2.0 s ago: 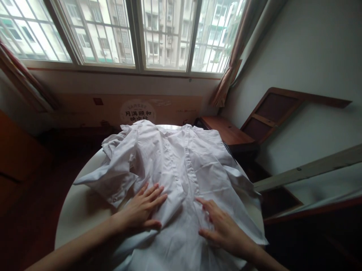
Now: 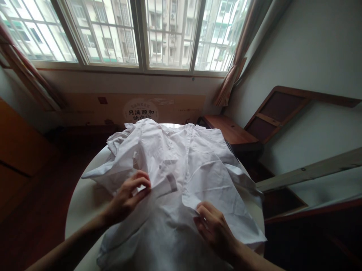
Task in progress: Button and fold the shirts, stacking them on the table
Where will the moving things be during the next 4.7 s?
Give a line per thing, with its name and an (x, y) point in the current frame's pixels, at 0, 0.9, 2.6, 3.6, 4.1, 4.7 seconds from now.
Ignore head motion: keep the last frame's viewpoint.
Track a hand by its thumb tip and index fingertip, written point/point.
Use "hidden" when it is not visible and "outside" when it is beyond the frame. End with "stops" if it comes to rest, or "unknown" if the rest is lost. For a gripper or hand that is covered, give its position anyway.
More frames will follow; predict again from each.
white button-up shirt: (179, 183) (180, 180) (176, 179) (180, 174) (182, 177) (181, 178)
left hand: (150, 189)/(150, 194) (171, 235)/(179, 214) (169, 134)/(165, 135) (168, 128)/(166, 122) (171, 168)/(170, 157) (170, 177)/(171, 162)
right hand: (198, 218)/(197, 222) (202, 175)/(202, 167) (203, 135)/(207, 137) (187, 124)/(190, 119) (193, 157)/(192, 149) (175, 141)/(175, 142)

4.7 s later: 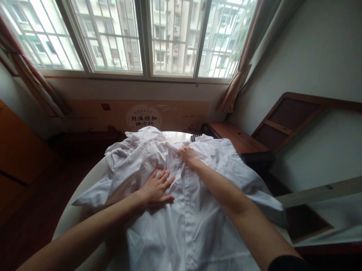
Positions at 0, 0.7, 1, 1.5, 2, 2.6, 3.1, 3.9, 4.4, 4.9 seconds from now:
left hand: (174, 199)/(175, 179) (175, 151)/(177, 151) (172, 152)/(174, 151) (174, 150)/(176, 151) (179, 151)/(178, 152) (177, 148)/(177, 149) (175, 148)/(175, 149) (177, 148)/(178, 149) stops
right hand: (180, 153)/(179, 153) (185, 150)/(183, 151) (187, 150)/(184, 149) (186, 153)/(185, 150) (189, 152)/(186, 149) (187, 151)/(183, 148) (184, 146)/(184, 148) (180, 148)/(179, 148) (179, 149)/(178, 150) (179, 150)/(177, 152)

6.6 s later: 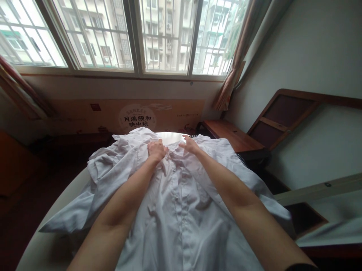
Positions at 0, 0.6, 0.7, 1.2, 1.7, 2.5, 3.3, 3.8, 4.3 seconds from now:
white button-up shirt: (180, 203) (182, 193) (182, 192) (182, 200) (184, 209) stops
left hand: (167, 148)/(162, 144) (167, 131)/(164, 128) (164, 132)/(166, 127) (180, 175)/(175, 162) (173, 167)/(173, 167) stops
right hand: (181, 146)/(182, 139) (189, 130)/(189, 130) (189, 129)/(190, 129) (177, 169)/(179, 159) (179, 169)/(181, 167) (180, 166)/(179, 168) (177, 165)/(175, 165) (176, 164)/(174, 166) (172, 166)/(173, 165)

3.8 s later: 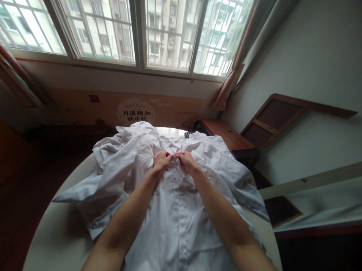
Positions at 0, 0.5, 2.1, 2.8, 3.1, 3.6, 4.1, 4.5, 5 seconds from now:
white button-up shirt: (180, 191) (180, 192) (180, 192) (179, 196) (180, 200) stops
left hand: (172, 156)/(171, 158) (171, 156)/(171, 159) (170, 155)/(170, 157) (173, 161)/(172, 153) (175, 167)/(174, 159) (174, 181)/(173, 182) (174, 177)/(173, 179) stops
right hand: (175, 155)/(174, 157) (172, 157)/(172, 156) (171, 156)/(172, 158) (175, 161)/(175, 153) (181, 167)/(182, 163) (178, 183)/(181, 183) (181, 175)/(180, 176) (180, 178)/(175, 175) (180, 177)/(176, 179)

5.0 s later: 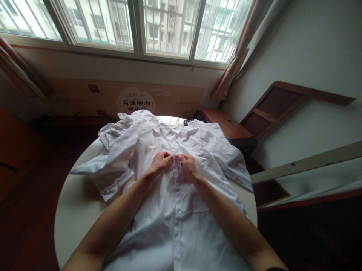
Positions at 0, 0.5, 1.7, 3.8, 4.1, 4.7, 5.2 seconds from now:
white button-up shirt: (177, 177) (177, 177) (177, 177) (177, 160) (175, 159) (173, 165) (176, 169)
left hand: (172, 157)/(172, 160) (171, 158)/(172, 160) (170, 158)/(171, 159) (130, 108)/(126, 110) (131, 101)/(124, 104) (172, 181)/(170, 162) (174, 217)/(174, 197)

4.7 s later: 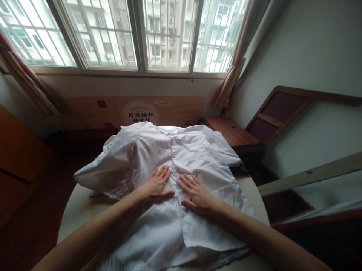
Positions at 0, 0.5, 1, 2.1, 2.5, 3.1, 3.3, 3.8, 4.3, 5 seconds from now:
left hand: (174, 194)/(172, 173) (176, 235)/(177, 212) (165, 238)/(160, 238) (177, 175)/(176, 176) (177, 172)/(176, 175) (177, 172)/(176, 175) (176, 172)/(177, 175) (175, 171)/(176, 176) (173, 171)/(175, 175) (173, 172)/(171, 170)
right hand: (181, 205)/(176, 182) (192, 242)/(185, 236) (199, 243)/(198, 238) (181, 172)/(179, 173) (179, 173)/(177, 173) (181, 173)/(177, 174) (179, 174)/(178, 174) (177, 173)/(177, 176) (177, 174)/(177, 177) (179, 169)/(180, 168)

